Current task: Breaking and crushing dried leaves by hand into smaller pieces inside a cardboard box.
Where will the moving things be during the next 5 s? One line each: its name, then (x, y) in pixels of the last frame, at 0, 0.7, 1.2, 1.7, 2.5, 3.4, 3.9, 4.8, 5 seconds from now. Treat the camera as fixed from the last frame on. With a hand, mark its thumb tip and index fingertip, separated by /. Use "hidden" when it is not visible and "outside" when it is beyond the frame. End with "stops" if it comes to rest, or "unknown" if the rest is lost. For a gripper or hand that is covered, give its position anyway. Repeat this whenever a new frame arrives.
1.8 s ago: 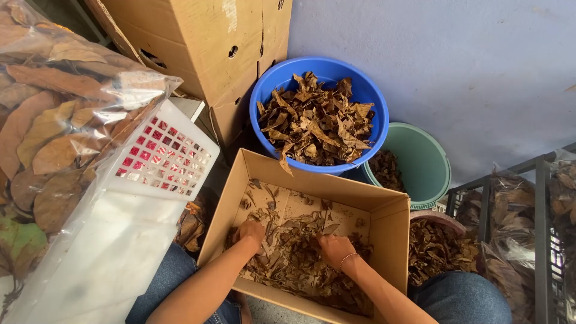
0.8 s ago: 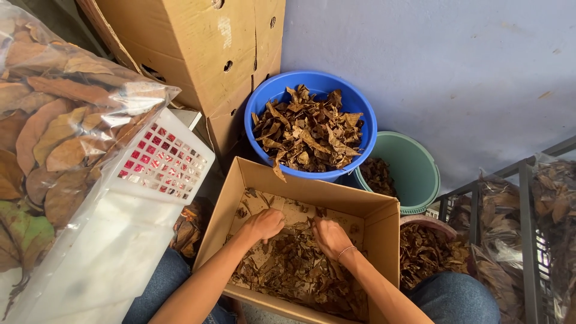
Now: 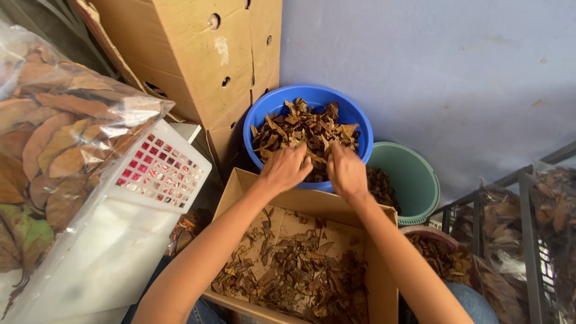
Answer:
dried brown leaf pieces: (292, 270) (292, 270) (295, 264) (293, 262) (288, 262) (293, 258) (297, 259) (291, 256) (291, 256)
left hand: (307, 158)/(299, 162) (273, 232)/(268, 229) (239, 250)/(239, 251) (244, 230)/(249, 214) (252, 232)/(265, 217) (275, 231)/(266, 240) (279, 253)/(277, 261) (301, 136)/(288, 126) (294, 136)/(283, 115)
right hand: (332, 155)/(332, 156) (328, 225)/(335, 208) (328, 239)/(333, 221) (329, 238)/(335, 225) (301, 264)/(321, 235) (313, 236)/(321, 236) (308, 237)/(316, 237) (330, 141)/(334, 145) (332, 140)/(342, 117)

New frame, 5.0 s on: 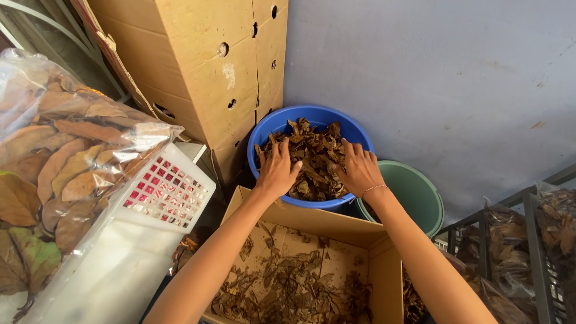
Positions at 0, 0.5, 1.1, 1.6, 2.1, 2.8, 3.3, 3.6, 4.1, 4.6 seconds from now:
dried brown leaf pieces: (292, 283) (292, 283) (302, 287) (291, 286) (288, 285) (281, 286) (289, 293) (290, 292) (289, 290) (290, 294)
left hand: (297, 162)/(286, 141) (279, 240)/(277, 241) (263, 284)/(270, 267) (261, 280)/(269, 272) (259, 283)/(266, 274) (258, 294)/(260, 283) (253, 320)/(259, 294) (242, 316)/(265, 289) outside/(254, 313) (258, 292)/(252, 297)
right hand: (335, 165)/(345, 143) (347, 247)/(352, 233) (344, 279)/(344, 275) (312, 261)/(310, 251) (315, 259)/(312, 244) (296, 266)/(295, 257) (304, 271)/(318, 260) (325, 282)/(316, 271) (316, 277)/(319, 277) (317, 280)/(321, 279)

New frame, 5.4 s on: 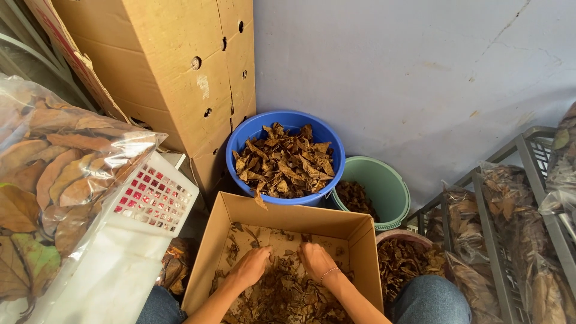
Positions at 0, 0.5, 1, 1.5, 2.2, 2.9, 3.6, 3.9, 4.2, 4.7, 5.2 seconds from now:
left hand: (262, 259)/(270, 257) (282, 250)/(269, 266) (277, 162)/(270, 166) (268, 191)/(265, 186) (257, 277)/(260, 258) (226, 277)/(229, 278) (256, 251)/(257, 235) (254, 257)/(249, 250) (256, 257)/(254, 258) (269, 242)/(254, 254) (264, 232)/(265, 237)
right hand: (300, 251)/(305, 255) (295, 245)/(307, 261) (306, 206)/(307, 212) (300, 174)/(306, 156) (313, 255)/(315, 246) (313, 255)/(316, 246) (321, 260)/(326, 253) (325, 287)/(318, 266) (318, 300)/(306, 280) (313, 293)/(305, 285) (300, 248)/(299, 239)

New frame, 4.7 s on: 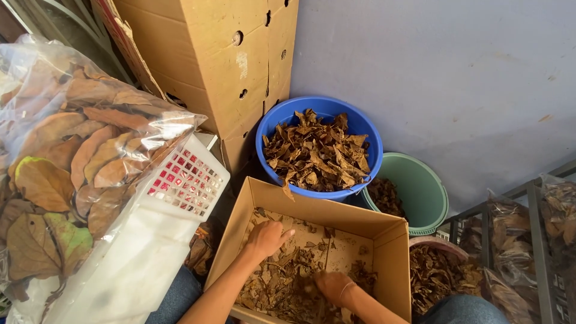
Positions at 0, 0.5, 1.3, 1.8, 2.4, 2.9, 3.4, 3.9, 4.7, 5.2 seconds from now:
dried brown leaf pieces: (292, 272) (297, 266) (305, 273) (305, 269) (305, 274) (302, 278) (296, 268) (291, 268) (300, 267) (309, 263)
left hand: (291, 231)/(274, 241) (287, 220)/(287, 225) (304, 202)/(296, 219) (309, 169)/(309, 163) (267, 274)/(271, 245) (260, 292)/(262, 263) (274, 236)/(274, 255) (273, 248)/(267, 246) (283, 230)/(281, 241) (294, 228)/(289, 237)
right hand: (329, 287)/(321, 278) (323, 242)/(323, 233) (331, 214)/(327, 205) (340, 156)/(355, 125) (343, 253)/(337, 250) (353, 273)/(345, 254) (310, 259)/(311, 246) (277, 294)/(270, 261) (324, 247)/(324, 248) (333, 234)/(336, 231)

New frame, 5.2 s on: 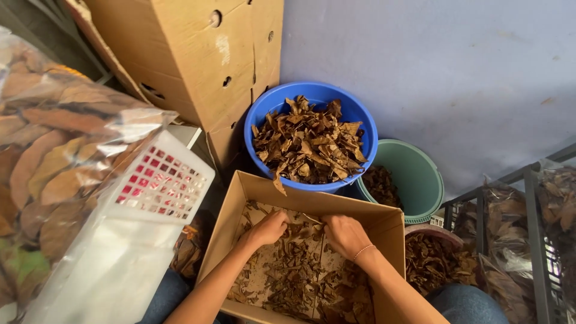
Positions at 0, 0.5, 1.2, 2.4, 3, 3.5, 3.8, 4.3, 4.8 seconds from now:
left hand: (284, 220)/(279, 230) (288, 210)/(283, 224) (287, 225)/(285, 219) (303, 168)/(298, 139) (239, 246)/(253, 216) (245, 236)/(251, 236) (254, 229)/(261, 216) (263, 240)/(263, 225) (257, 248)/(258, 248)
right hand: (326, 224)/(328, 220) (319, 221)/(332, 227) (330, 229)/(324, 219) (334, 161)/(341, 127) (340, 252)/(345, 239) (335, 253)/(339, 244) (336, 250)/(341, 242) (354, 234)/(354, 235) (344, 266)/(341, 271)

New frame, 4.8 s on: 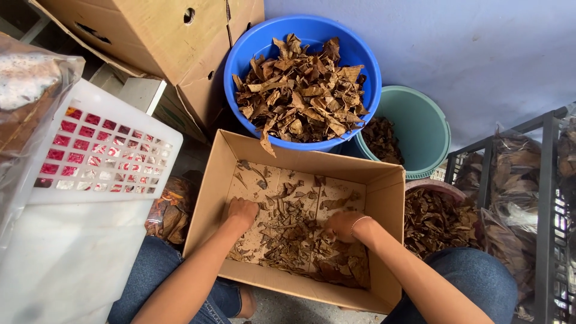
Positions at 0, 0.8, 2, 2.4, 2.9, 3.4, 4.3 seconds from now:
left hand: (247, 215)/(248, 214) (266, 262)/(260, 248) (280, 193)/(281, 186) (283, 192)/(287, 187) (284, 185)/(290, 175) (299, 182)/(287, 197) (279, 203)/(275, 202)
right hand: (337, 235)/(333, 239) (331, 253)/(336, 255) (310, 207)/(313, 194) (315, 203)/(321, 196) (326, 195)/(319, 186) (313, 191)/(310, 177) (345, 186)/(346, 174)

